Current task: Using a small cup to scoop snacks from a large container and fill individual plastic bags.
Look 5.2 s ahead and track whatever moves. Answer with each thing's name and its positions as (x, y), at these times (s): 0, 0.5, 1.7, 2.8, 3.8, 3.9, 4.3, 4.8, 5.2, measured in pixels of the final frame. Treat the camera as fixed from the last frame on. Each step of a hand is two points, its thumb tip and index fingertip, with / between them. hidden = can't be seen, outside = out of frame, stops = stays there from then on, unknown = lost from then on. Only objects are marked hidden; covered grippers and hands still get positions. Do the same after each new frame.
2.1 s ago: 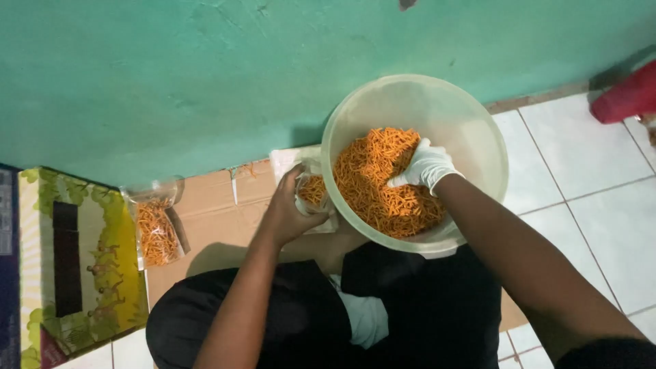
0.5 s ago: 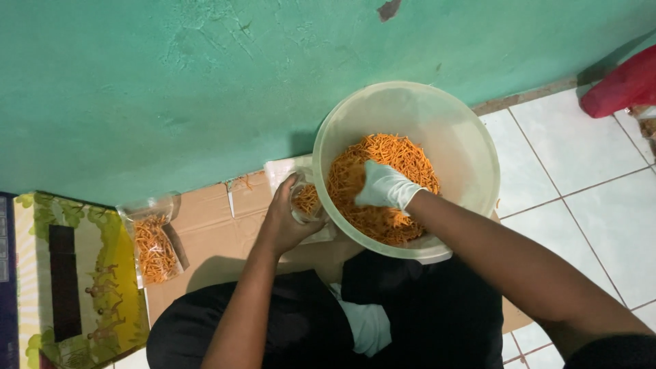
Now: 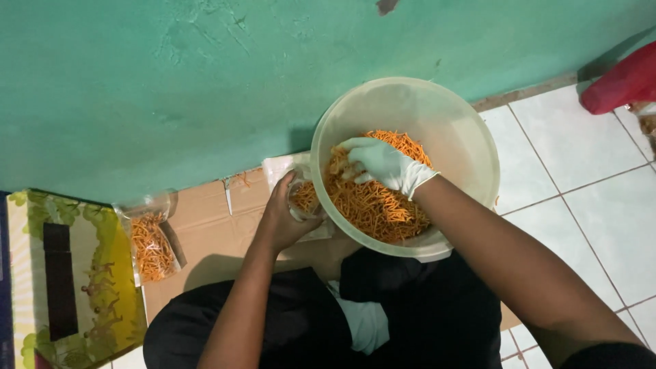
right hand: (350, 158)/(336, 148) (350, 172)/(343, 150) (349, 206)/(325, 189) (340, 175)/(337, 174) (311, 189)/(306, 179) (313, 188)/(306, 180) (353, 208)/(322, 157) (355, 222)/(328, 177) (345, 197)/(344, 196)

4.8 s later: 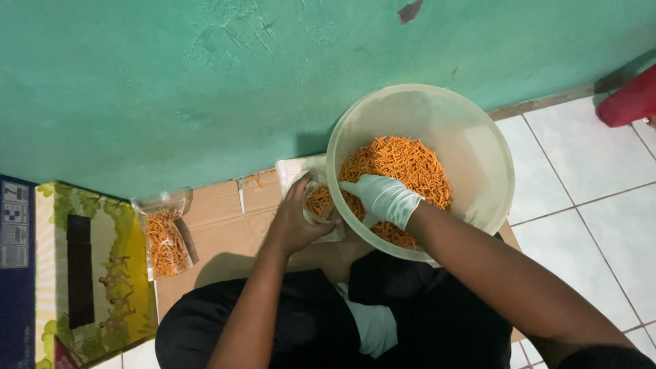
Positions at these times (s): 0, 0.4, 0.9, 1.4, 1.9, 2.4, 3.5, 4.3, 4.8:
left hand: (336, 221)/(314, 173) (335, 222)/(313, 174) (335, 223)/(313, 174) (334, 221)/(313, 174) (335, 221)/(313, 174) (336, 222)/(314, 176) (339, 222)/(311, 172) (334, 224)/(305, 177) (331, 226)/(303, 180)
right hand: (368, 228)/(343, 182) (359, 202)/(359, 201) (360, 184)/(356, 175) (359, 169)/(348, 169) (342, 178)/(322, 179) (336, 185)/(328, 189) (344, 181)/(327, 180) (348, 216)/(342, 197) (352, 191)/(345, 183)

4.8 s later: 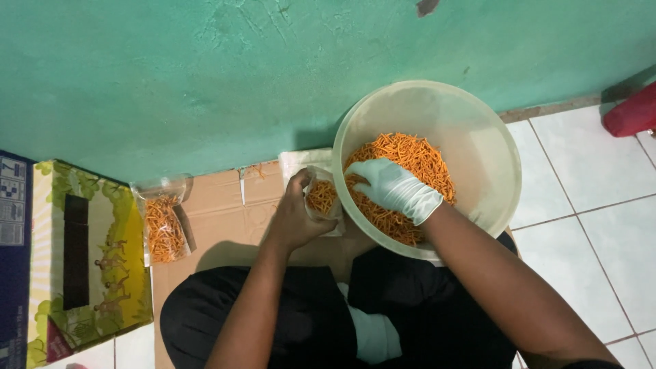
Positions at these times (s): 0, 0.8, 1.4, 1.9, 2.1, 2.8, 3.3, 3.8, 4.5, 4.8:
right hand: (357, 186)/(350, 177) (355, 178)/(351, 175) (356, 158)/(357, 160) (341, 164)/(331, 157) (334, 179)/(325, 174) (347, 159)/(334, 165) (360, 203)/(353, 182) (352, 190)/(356, 185) (357, 163)/(357, 162) (364, 158)/(361, 153)

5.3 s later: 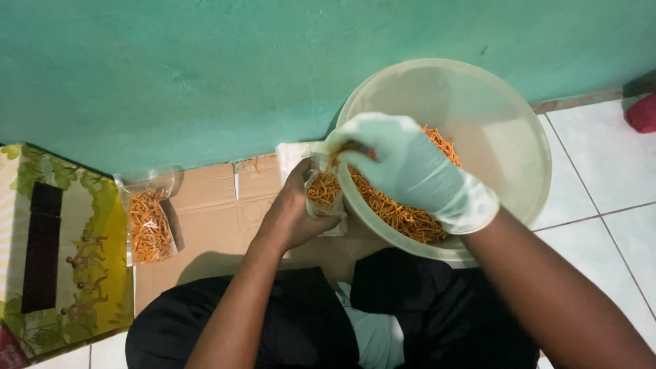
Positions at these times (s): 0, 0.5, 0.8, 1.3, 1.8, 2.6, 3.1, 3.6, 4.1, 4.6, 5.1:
right hand: (341, 156)/(330, 152) (331, 173)/(314, 174) (348, 160)/(323, 164) (359, 218)/(349, 173) (363, 192)/(362, 188) (360, 160)/(360, 154) (339, 162)/(338, 155) (362, 146)/(351, 149) (360, 204)/(354, 186) (361, 186)/(360, 185) (355, 171)/(356, 165)

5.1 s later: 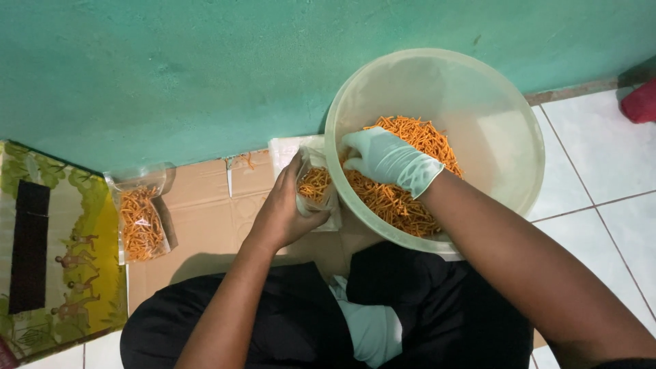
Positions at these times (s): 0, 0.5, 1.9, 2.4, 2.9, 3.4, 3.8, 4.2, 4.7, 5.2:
clear plastic bag of orange snack sticks: (314, 183) (312, 182) (275, 177) (286, 185) (287, 188) (291, 194) (294, 192) (288, 187) (291, 191) (298, 196)
left hand: (326, 214)/(299, 155) (325, 215)/(298, 155) (308, 194)/(254, 162) (317, 201)/(264, 170) (324, 198)/(253, 169) (272, 207)/(277, 207) (265, 201)/(270, 205) (262, 192)/(262, 204) (265, 198)/(268, 204) (288, 191)/(290, 191)
right hand: (347, 165)/(349, 158) (349, 143)/(348, 138) (310, 214)/(299, 177) (313, 210)/(319, 178) (312, 214)/(319, 193) (311, 198)/(313, 195) (316, 197)/(315, 193) (316, 194)/(315, 191) (313, 194)/(315, 183) (313, 201)/(314, 201)

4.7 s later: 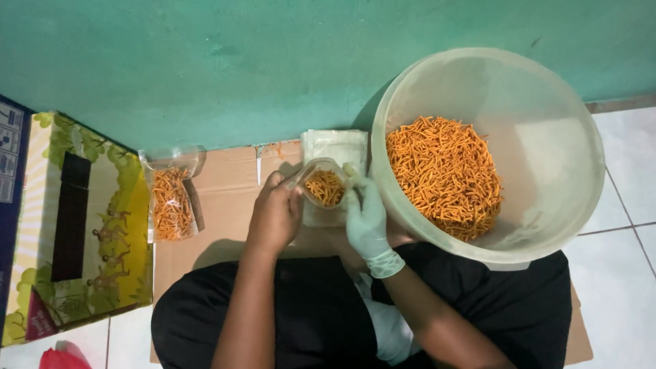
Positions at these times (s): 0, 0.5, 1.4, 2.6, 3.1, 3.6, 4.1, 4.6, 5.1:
clear plastic bag of orange snack sticks: (324, 186) (331, 191) (341, 187) (336, 175) (336, 179) (345, 180) (342, 192) (352, 191) (356, 188)
left hand: (298, 191)/(300, 198) (323, 186)/(324, 186) (329, 199)/(341, 193) (364, 207)/(303, 145) (358, 212)/(316, 151) (335, 180)/(326, 148) (368, 223)/(334, 166) (370, 215)/(342, 163) (378, 220)/(344, 161)
right hand: (345, 191)/(348, 180) (344, 197)/(346, 198) (353, 196)/(353, 193) (355, 203)/(353, 200) (345, 241)/(358, 204) (330, 206)/(322, 180) (374, 193)/(366, 155) (402, 223)/(386, 177) (398, 182)/(397, 178)

